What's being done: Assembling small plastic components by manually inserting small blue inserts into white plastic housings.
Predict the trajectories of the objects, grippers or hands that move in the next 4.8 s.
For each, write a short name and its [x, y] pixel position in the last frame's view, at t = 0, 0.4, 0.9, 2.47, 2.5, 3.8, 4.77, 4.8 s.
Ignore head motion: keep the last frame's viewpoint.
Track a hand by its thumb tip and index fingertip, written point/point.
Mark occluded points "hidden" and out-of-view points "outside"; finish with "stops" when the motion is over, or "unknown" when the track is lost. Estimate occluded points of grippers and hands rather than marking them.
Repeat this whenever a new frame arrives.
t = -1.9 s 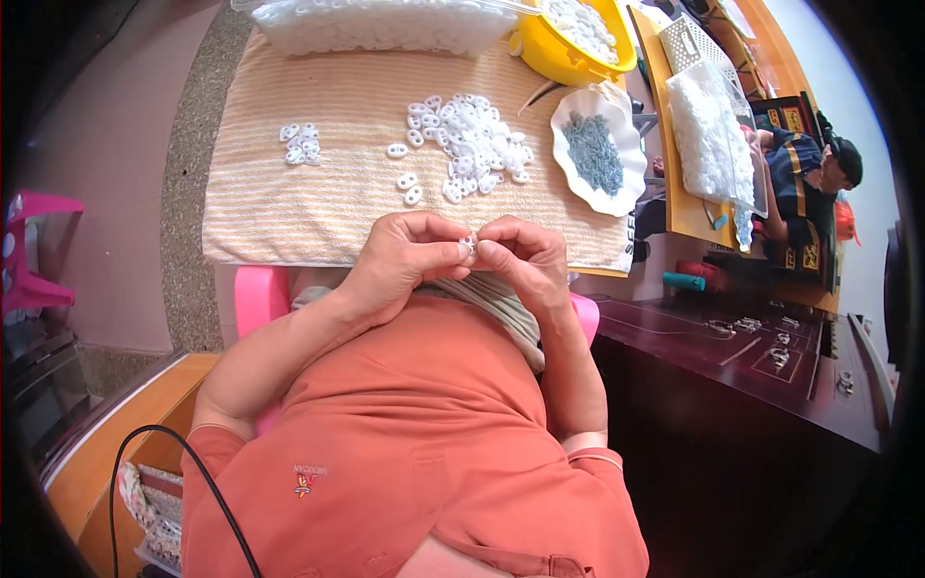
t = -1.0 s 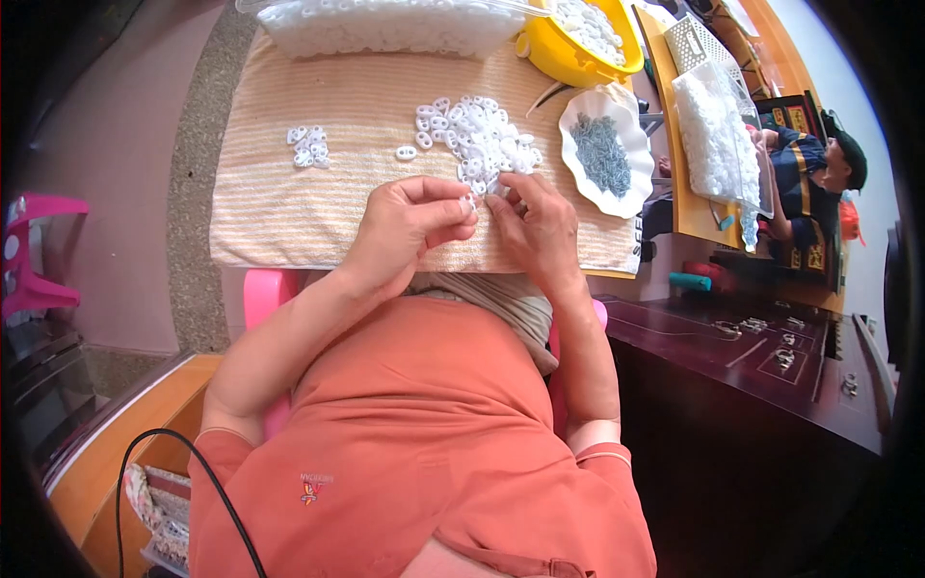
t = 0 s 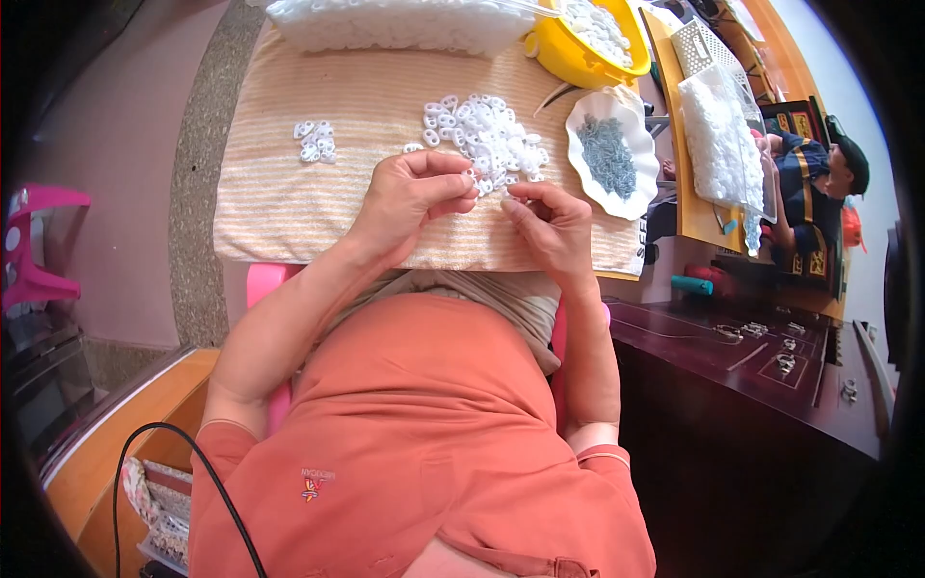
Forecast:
small white plastic insert piece: [471, 178] [471, 181] [477, 186] [475, 191] [475, 191] [480, 200] stops
white oval plastic housing: [512, 198] [509, 196] [492, 201] [505, 196] stops
left hand: [464, 176]/[468, 167] [464, 180]/[469, 170] [467, 186]/[471, 176] [466, 191]/[471, 183] [466, 191]/[471, 183] [474, 201]/[478, 193] stops
right hand: [509, 205]/[510, 195] [511, 204]/[513, 193] [496, 214]/[494, 184] stops

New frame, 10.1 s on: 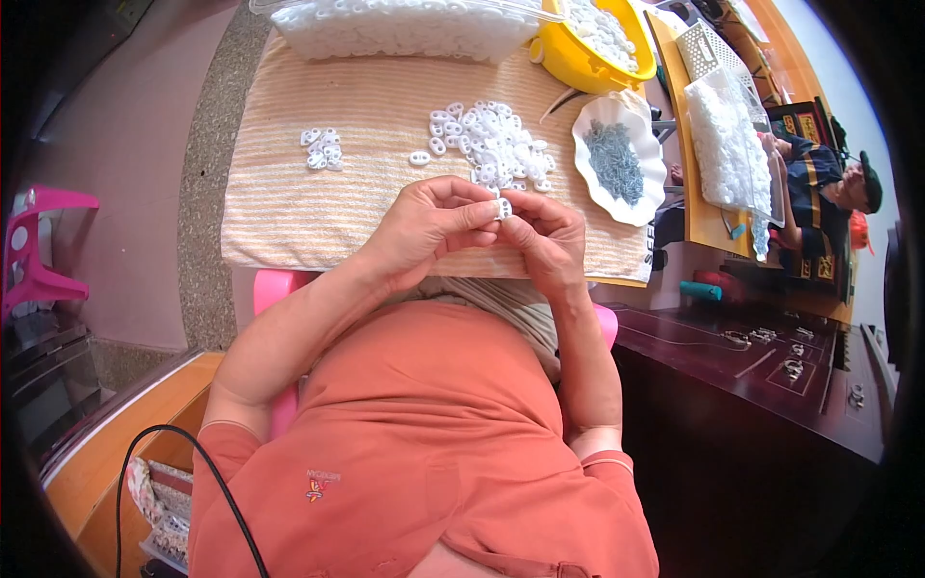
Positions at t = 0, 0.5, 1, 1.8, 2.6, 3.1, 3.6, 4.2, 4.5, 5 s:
left hand: [486, 204]/[490, 201] [495, 214]/[496, 215] [498, 221]/[498, 226] [495, 215]/[497, 219] [435, 140]/[433, 136] [396, 137]/[392, 121] [333, 130]/[327, 124] [328, 124]/[328, 126] [334, 127]/[328, 128] [337, 128]/[328, 125]
right hand: [506, 222]/[503, 194] [507, 229]/[505, 204] [506, 239]/[508, 215] [514, 222]/[513, 211] [521, 164]/[522, 148] [511, 220]/[513, 204] [585, 218]/[588, 208] [605, 219]/[609, 211] [607, 222]/[608, 213] [614, 221]/[614, 212]

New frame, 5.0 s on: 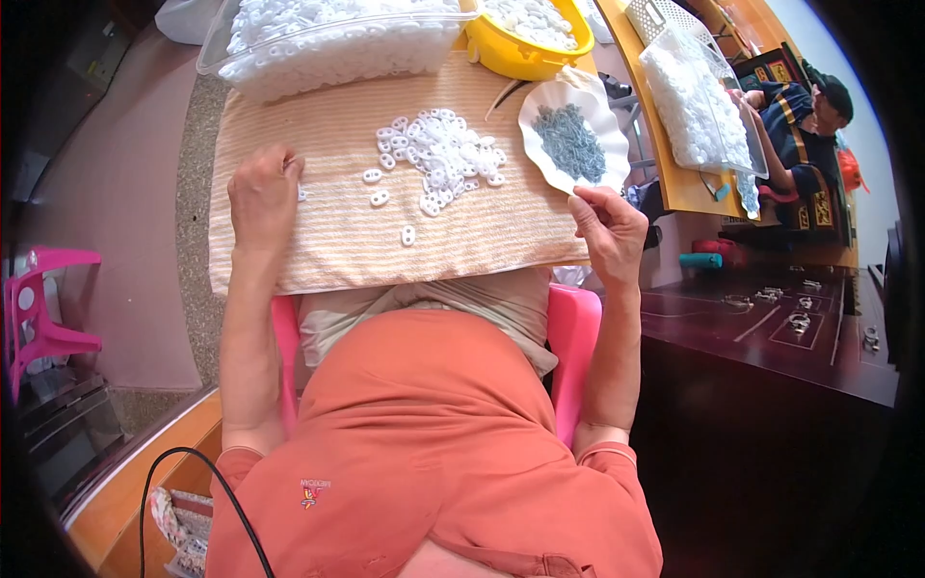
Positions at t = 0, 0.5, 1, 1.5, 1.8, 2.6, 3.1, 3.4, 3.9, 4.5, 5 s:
small white plastic insert piece: hidden hidden hidden hidden hidden hidden hidden hidden hidden [377, 177] [414, 199]
left hand: [297, 161]/[289, 160] [298, 161]/[290, 150] [301, 159]/[291, 151] [304, 160]/[294, 155] [302, 161]/[297, 157] [302, 161]/[297, 152] [300, 155]/[295, 149] [294, 155]/[291, 149] [309, 145]/[307, 134] [368, 180]/[373, 168] [405, 204]/[411, 194]
right hand: [573, 202]/[573, 193] [582, 196]/[583, 189] [582, 191]/[585, 183] [581, 194]/[586, 182] [580, 195]/[585, 183] [551, 187]/[564, 177] [554, 191]/[560, 181] [556, 190]/[558, 186] [565, 185]/[570, 182] [565, 184]/[568, 178] [504, 204]/[502, 200]

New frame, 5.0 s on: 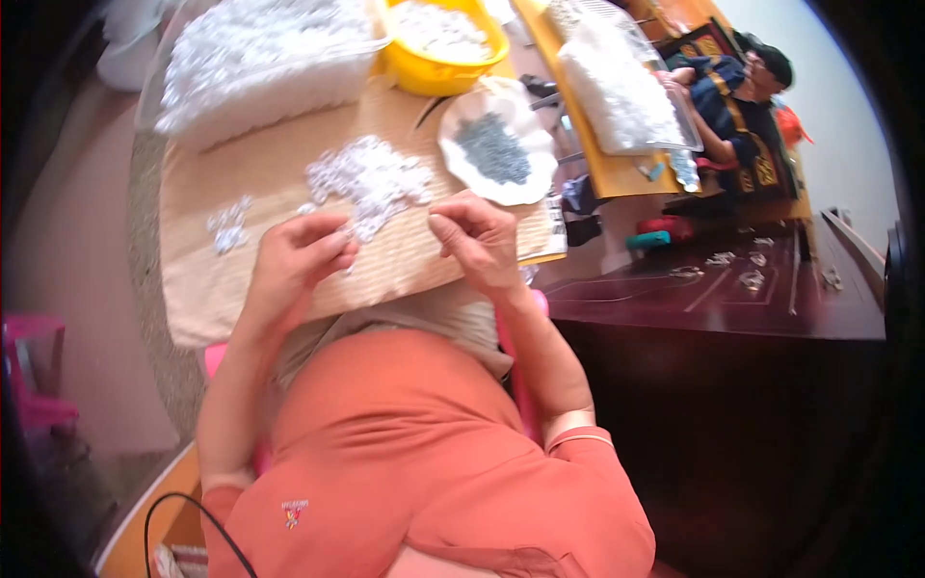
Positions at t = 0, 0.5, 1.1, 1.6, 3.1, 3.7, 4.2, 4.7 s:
small white plastic insert piece: [348, 228] [376, 248] [380, 247] [380, 253] [386, 255] [384, 257] [383, 254] [374, 245]
left hand: [340, 234]/[345, 224] [367, 249]/[376, 237] [371, 249]/[379, 238] [375, 255]/[383, 245] [379, 256]/[387, 246] [380, 260]/[386, 250] [373, 253]/[379, 245] [365, 246]/[371, 237]
right hand: [434, 220]/[432, 217] [394, 247]/[386, 246] [397, 243]/[390, 242] [394, 252]/[389, 248] [401, 245]/[396, 247] [398, 254]/[393, 254] [411, 240]/[406, 239] [437, 211]/[440, 193]

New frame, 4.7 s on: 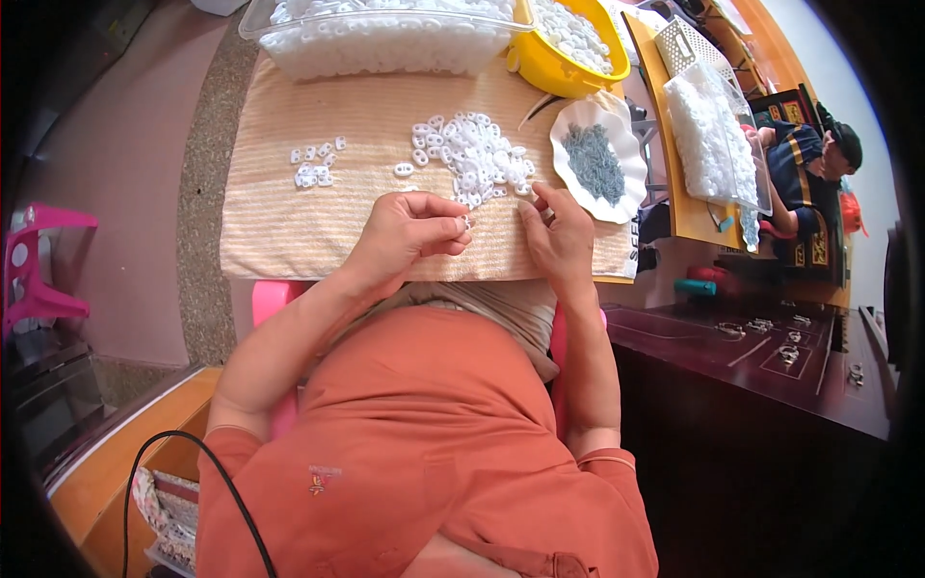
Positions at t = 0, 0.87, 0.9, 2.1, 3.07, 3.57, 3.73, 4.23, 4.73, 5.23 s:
white oval plastic housing: [523, 189] [521, 201] [522, 202] [512, 204] [496, 215] [488, 221] [488, 222] [489, 225] stops
right hand: [529, 205]/[536, 188] [526, 213]/[532, 211] [527, 212]/[534, 210] [518, 218]/[515, 209] [495, 228]/[494, 204] [490, 234]/[486, 209] [490, 235]/[486, 210] stops

